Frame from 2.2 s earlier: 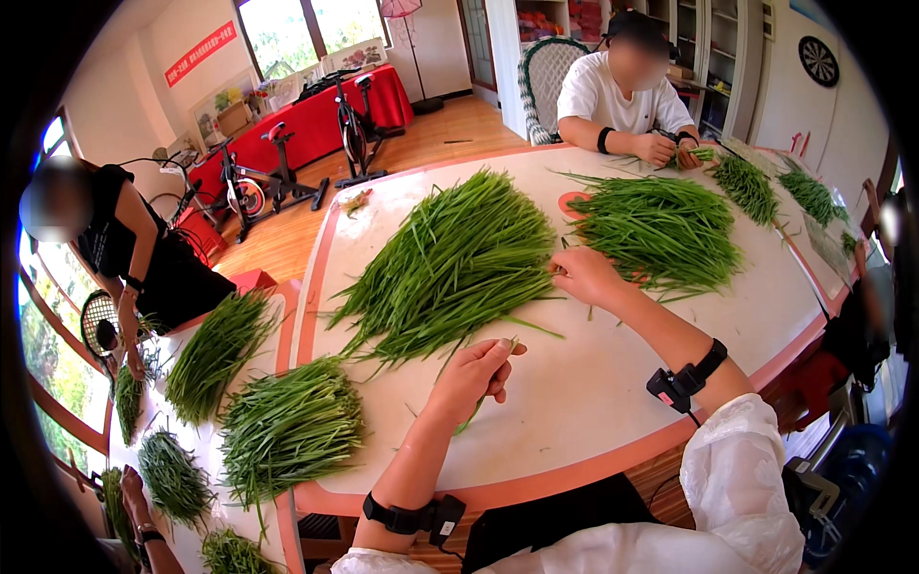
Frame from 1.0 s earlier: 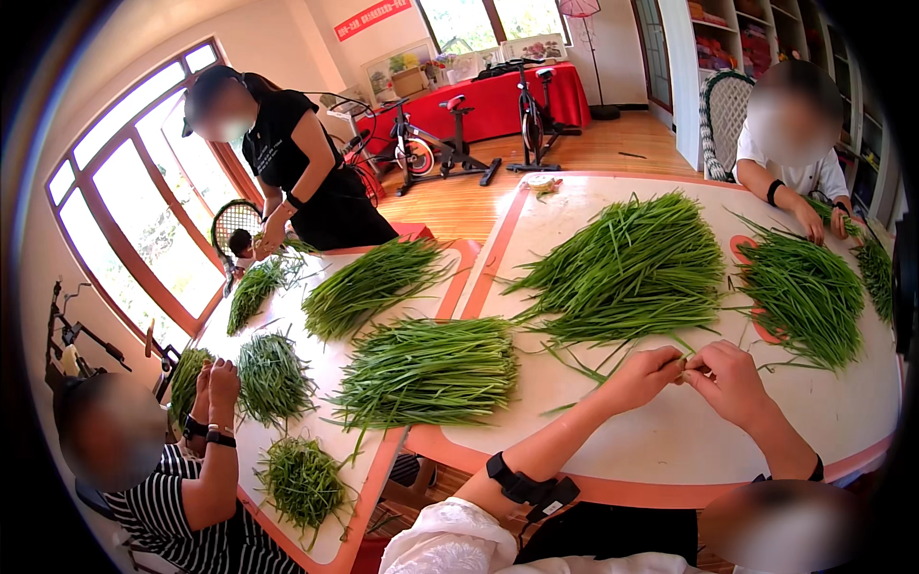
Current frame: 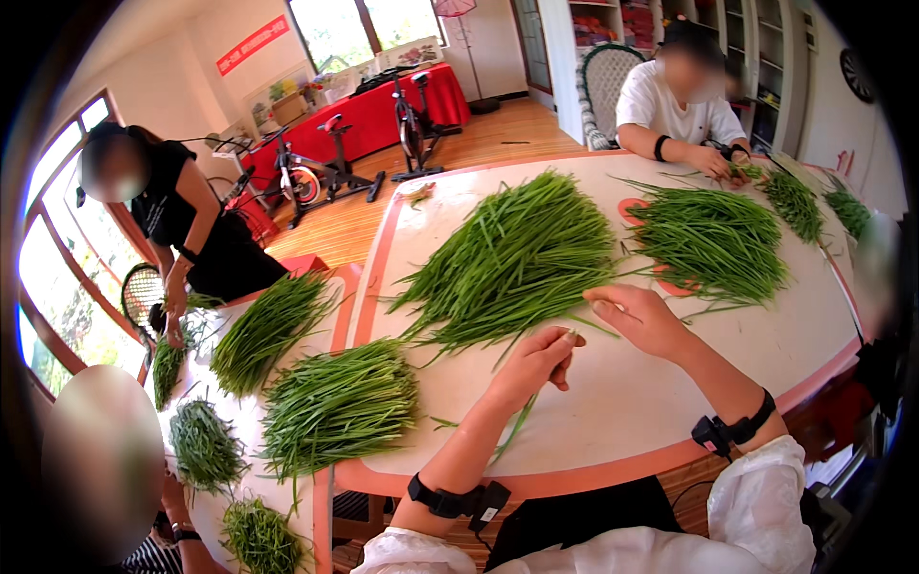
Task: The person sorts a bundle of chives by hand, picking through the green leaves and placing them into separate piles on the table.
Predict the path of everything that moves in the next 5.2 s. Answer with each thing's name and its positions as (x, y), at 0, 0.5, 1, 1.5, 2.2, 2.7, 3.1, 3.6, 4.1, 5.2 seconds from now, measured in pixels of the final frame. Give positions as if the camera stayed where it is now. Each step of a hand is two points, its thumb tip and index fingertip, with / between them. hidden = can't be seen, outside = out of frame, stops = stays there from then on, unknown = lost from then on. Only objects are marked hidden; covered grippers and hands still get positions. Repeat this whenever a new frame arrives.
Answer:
left hand: (573, 335)/(583, 346) (570, 337)/(579, 343) (569, 334)/(575, 337) (574, 347)/(575, 356) (583, 350)/(583, 354) (579, 349)/(581, 348) (587, 362)/(592, 363) (578, 351)/(584, 351) (559, 334)/(565, 339) (582, 350)/(580, 368)
right hand: (600, 308)/(592, 296) (610, 290)/(610, 284) (598, 366)/(602, 362) (593, 358)/(592, 350) (602, 338)/(600, 334) (602, 338)/(600, 334) (602, 352)/(601, 349) (617, 288)/(619, 278) (611, 298)/(611, 298) (593, 349)/(593, 348)

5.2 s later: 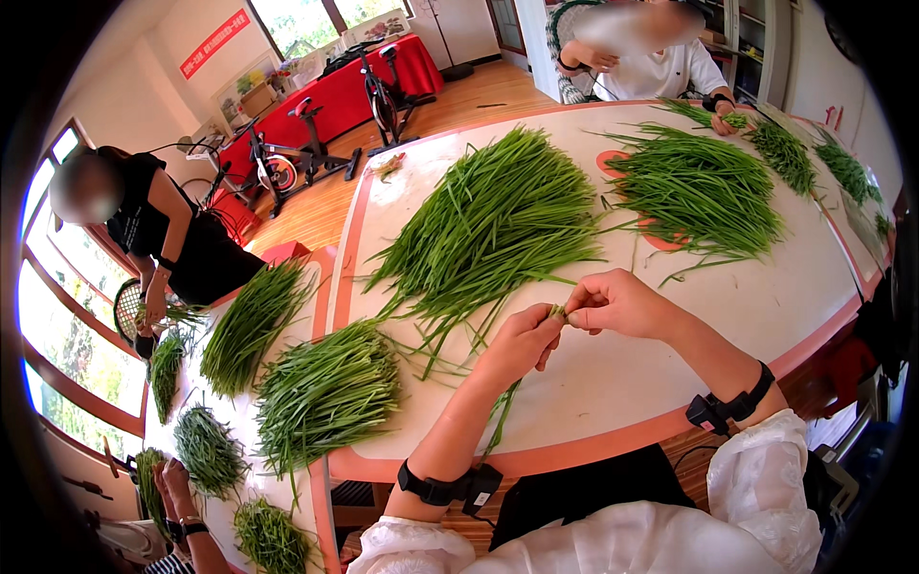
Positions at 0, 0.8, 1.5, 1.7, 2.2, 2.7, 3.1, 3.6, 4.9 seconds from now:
small bunch of green chives: (514, 376) (521, 378) (517, 378) (517, 372) (514, 359) (515, 372) (519, 379) (529, 369) (211, 379)
left hand: (561, 316)/(560, 335) (570, 322)/(573, 330) (563, 323)/(566, 337) (552, 312)/(560, 322) (527, 298)/(540, 301) (558, 320)/(563, 327) (563, 313)/(565, 313) (567, 311)/(576, 327) (265, 332)/(268, 323)
right hand: (572, 314)/(573, 313) (585, 360)/(584, 353) (574, 327)/(588, 324) (583, 285)/(586, 278) (589, 265)/(590, 261) (585, 336)/(581, 329) (596, 332)/(597, 325) (579, 308)/(588, 304) (615, 394)/(617, 391)

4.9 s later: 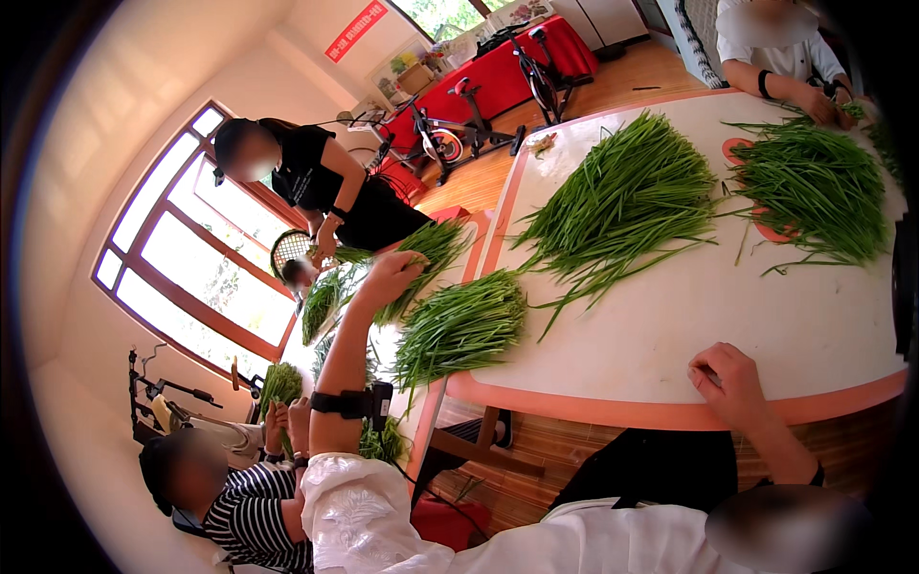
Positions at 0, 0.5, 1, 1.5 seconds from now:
left hand: (421, 268)/(424, 263) (495, 297)/(494, 283) (530, 305)/(506, 271) (651, 311)/(661, 301)

